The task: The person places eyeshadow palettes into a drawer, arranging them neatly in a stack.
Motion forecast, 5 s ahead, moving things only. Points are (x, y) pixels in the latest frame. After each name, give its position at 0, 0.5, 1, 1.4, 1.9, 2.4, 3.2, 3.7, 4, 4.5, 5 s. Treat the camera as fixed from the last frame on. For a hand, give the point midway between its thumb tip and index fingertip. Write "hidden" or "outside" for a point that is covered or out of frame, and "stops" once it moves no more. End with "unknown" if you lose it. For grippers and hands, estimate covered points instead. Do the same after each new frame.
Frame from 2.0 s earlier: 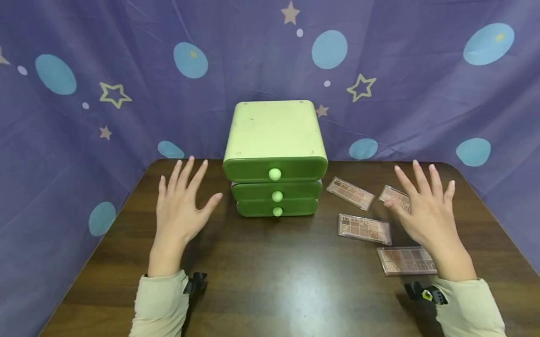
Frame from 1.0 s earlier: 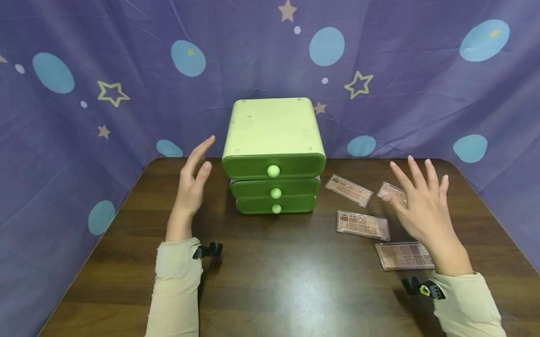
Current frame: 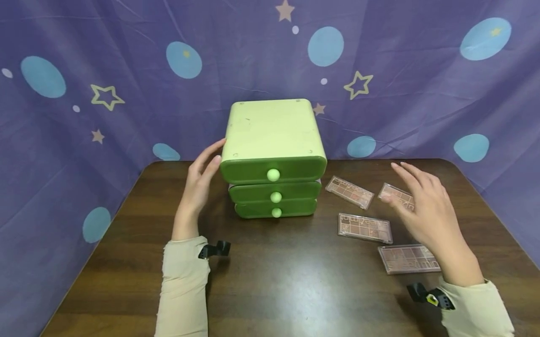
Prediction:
green drawer with round knob: (273, 169) (273, 169) (273, 169) (273, 169) (273, 169) (273, 170) (274, 174) (274, 183) (275, 189) (276, 195) (276, 202)
right hand: (381, 179) (361, 183) (318, 182) (290, 180) (270, 178) (266, 177) (268, 182) (269, 194) (270, 201) (271, 211) (270, 222)

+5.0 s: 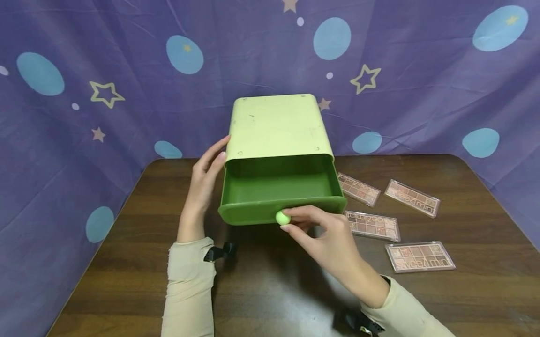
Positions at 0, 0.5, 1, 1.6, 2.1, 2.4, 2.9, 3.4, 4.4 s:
right hand: (277, 222) (276, 229) (276, 231) (276, 235) (300, 248) (334, 254) (380, 255) (407, 254) (406, 260)

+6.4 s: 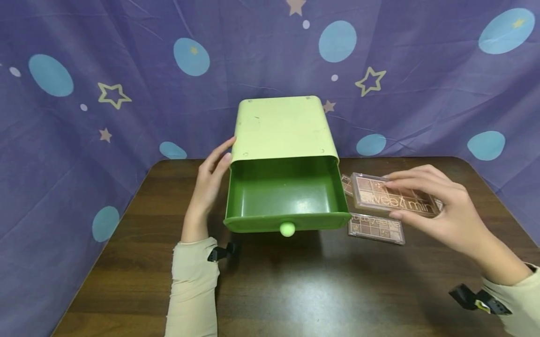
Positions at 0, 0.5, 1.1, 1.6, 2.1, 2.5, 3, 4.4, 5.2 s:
clear eyeshadow palette: (398, 198) (359, 183) (308, 188) (290, 196) (286, 195) stops
right hand: (381, 199) (345, 188) (295, 193) (278, 199) (274, 200) (273, 199) (270, 197) (372, 204) (381, 222)

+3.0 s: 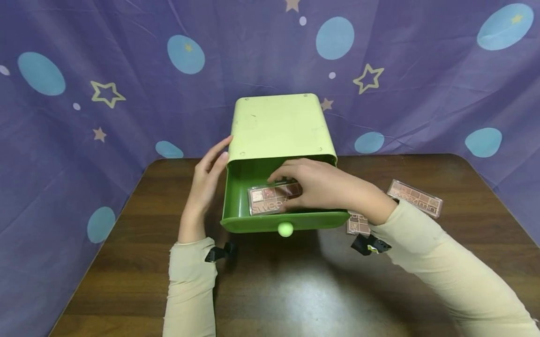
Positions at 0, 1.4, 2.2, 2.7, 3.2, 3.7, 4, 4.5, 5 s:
clear eyeshadow palette: (359, 225) (359, 225) (359, 225) (359, 225) (371, 227) (372, 229) (371, 228) (378, 221) (384, 216)
right hand: (268, 197) (371, 202) (379, 220) (372, 227) (368, 228) (367, 229) (370, 228) (376, 221) (385, 218)

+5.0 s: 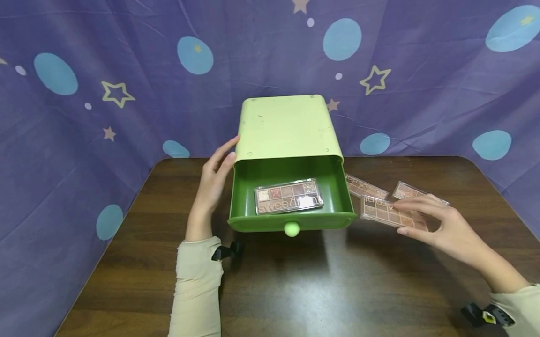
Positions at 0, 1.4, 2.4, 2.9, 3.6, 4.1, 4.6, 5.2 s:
clear eyeshadow palette: (394, 213) (388, 190) (334, 187) (311, 187) (298, 195) (292, 195) stops
right hand: (391, 219) (379, 193) (330, 191) (305, 191) (293, 198) (289, 197) (287, 199) (292, 190)

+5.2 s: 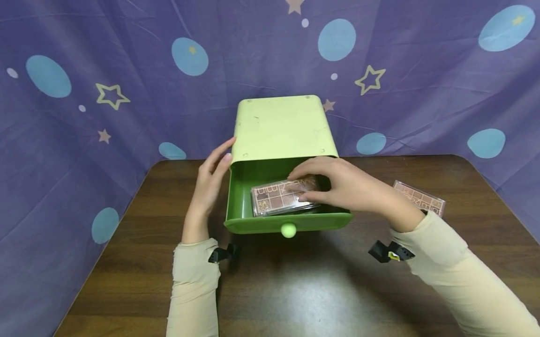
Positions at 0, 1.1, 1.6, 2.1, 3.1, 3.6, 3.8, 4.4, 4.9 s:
clear eyeshadow palette: hidden (361, 190) (361, 190) (361, 190) (361, 190) (360, 191) (360, 191) (365, 188) (372, 186)
right hand: (289, 191) (366, 185) (374, 183) (365, 182) (353, 186) (349, 188) (349, 187) (353, 184) (363, 182)

